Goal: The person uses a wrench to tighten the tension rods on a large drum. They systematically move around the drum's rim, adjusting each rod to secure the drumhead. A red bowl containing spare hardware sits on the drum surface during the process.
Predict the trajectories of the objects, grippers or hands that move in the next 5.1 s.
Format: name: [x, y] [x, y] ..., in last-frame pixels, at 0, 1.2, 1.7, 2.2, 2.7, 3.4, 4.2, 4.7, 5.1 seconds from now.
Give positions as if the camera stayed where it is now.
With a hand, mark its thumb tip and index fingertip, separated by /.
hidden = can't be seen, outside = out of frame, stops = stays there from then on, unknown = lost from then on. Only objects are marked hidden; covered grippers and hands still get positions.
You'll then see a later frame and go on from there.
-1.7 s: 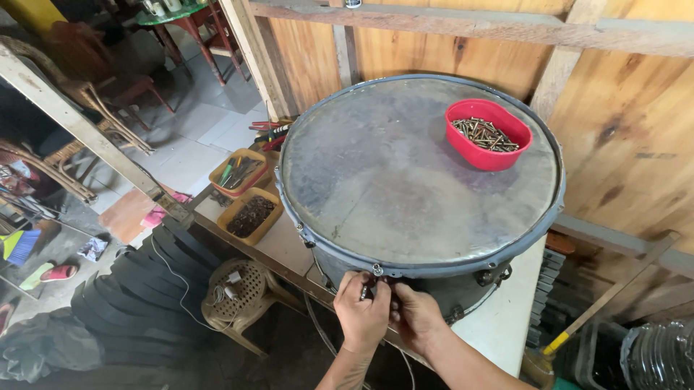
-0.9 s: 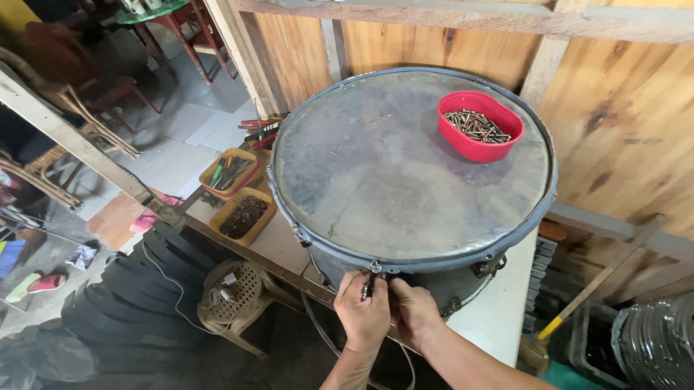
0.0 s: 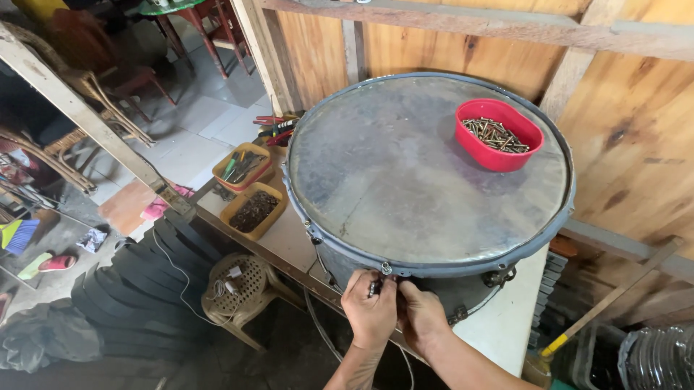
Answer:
silver wrench: [376, 284] hidden hidden hidden [353, 265] [349, 267] [356, 272] [353, 270] [352, 262]
left hand: [389, 276]/[386, 280] [396, 275]/[383, 261] [394, 274]/[383, 260] [405, 262]/[375, 270] [399, 263]/[375, 270] [394, 272]/[374, 266] [387, 274]/[378, 264] [393, 275]/[380, 267] [402, 262]/[372, 270]
right hand: [395, 286]/[406, 298] [392, 281]/[406, 299] [392, 280]/[405, 296] [392, 281]/[401, 295] [392, 280]/[405, 298] [399, 285]/[396, 297] [403, 285]/[396, 292] [400, 288]/[400, 296] [412, 306]/[413, 313]

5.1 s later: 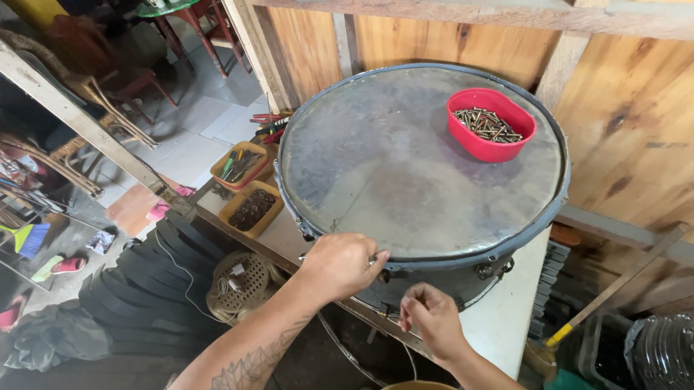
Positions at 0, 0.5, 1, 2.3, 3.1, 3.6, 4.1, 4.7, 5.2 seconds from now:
silver wrench: [340, 258] [371, 208] [363, 198] stops
metal tension rod: hidden [418, 218] [381, 247] [374, 268] [379, 245] [422, 248] [418, 251] [433, 246] [421, 240]
left hand: [389, 256]/[360, 265] [384, 223]/[391, 207] [353, 200]/[354, 198] [337, 192]/[340, 196] [384, 247]/[380, 247] [380, 279]/[369, 254] [374, 271]/[376, 253] [380, 261]/[376, 259] [365, 249]/[363, 239]
right hand: [403, 300]/[403, 307] [406, 219]/[408, 220] [360, 254]/[375, 249] [372, 265]/[366, 268] [383, 253]/[375, 247] [404, 249]/[406, 247] [400, 253]/[404, 254] [416, 255]/[424, 255] [406, 253]/[411, 243]

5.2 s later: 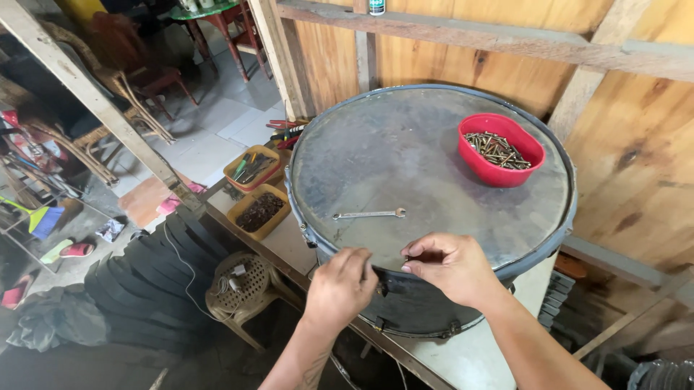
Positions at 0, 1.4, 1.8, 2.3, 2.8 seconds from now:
metal tension rod: [421, 258] [395, 252] [402, 256] stops
left hand: [365, 261]/[364, 251] [375, 252]/[371, 251] [376, 252]/[374, 253] [377, 253]/[375, 256] [383, 253]/[379, 257]
right hand: [405, 269]/[411, 260] [439, 245]/[410, 246] [415, 264]/[412, 255] [421, 257]/[434, 270] [415, 263]/[422, 261]

